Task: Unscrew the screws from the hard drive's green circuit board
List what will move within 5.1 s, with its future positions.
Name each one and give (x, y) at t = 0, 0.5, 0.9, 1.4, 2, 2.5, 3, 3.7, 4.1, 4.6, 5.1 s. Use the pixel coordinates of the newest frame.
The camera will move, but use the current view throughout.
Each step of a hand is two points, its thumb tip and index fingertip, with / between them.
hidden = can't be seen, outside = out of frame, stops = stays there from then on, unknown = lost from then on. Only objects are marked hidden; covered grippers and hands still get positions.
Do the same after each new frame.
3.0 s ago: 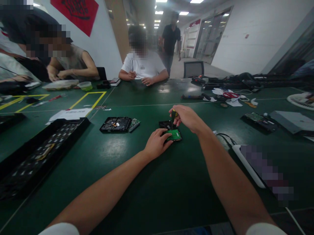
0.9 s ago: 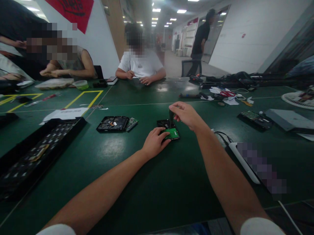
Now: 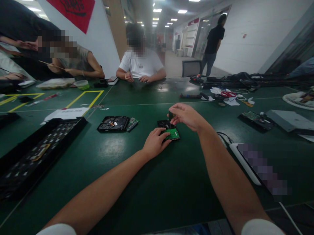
yellow and black screwdriver: (170, 117) (174, 118) (173, 117) (173, 117) (173, 115) (186, 112) (189, 113) (184, 121) (182, 126) stops
right hand: (169, 109)/(170, 111) (170, 109)/(171, 112) (172, 108)/(171, 113) (171, 108)/(169, 112) (169, 115)/(170, 112) (180, 104)/(182, 104) (187, 113)/(186, 113) (181, 123)/(181, 123) (177, 126)/(177, 127) (178, 126)/(178, 127) (180, 127)/(179, 127)

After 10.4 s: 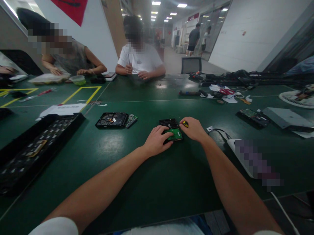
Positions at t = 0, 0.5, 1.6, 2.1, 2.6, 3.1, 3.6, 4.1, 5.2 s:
yellow and black screwdriver: (185, 124) (191, 113) (189, 115) (189, 114) (187, 114) (186, 113) (187, 112) (187, 112) (185, 115)
right hand: (182, 124)/(181, 124) (187, 113)/(191, 105) (185, 114)/(189, 107) (185, 114)/(189, 107) (185, 114)/(187, 103) (185, 114)/(188, 103) (187, 113)/(189, 102) (184, 114)/(187, 104) (182, 115)/(186, 104)

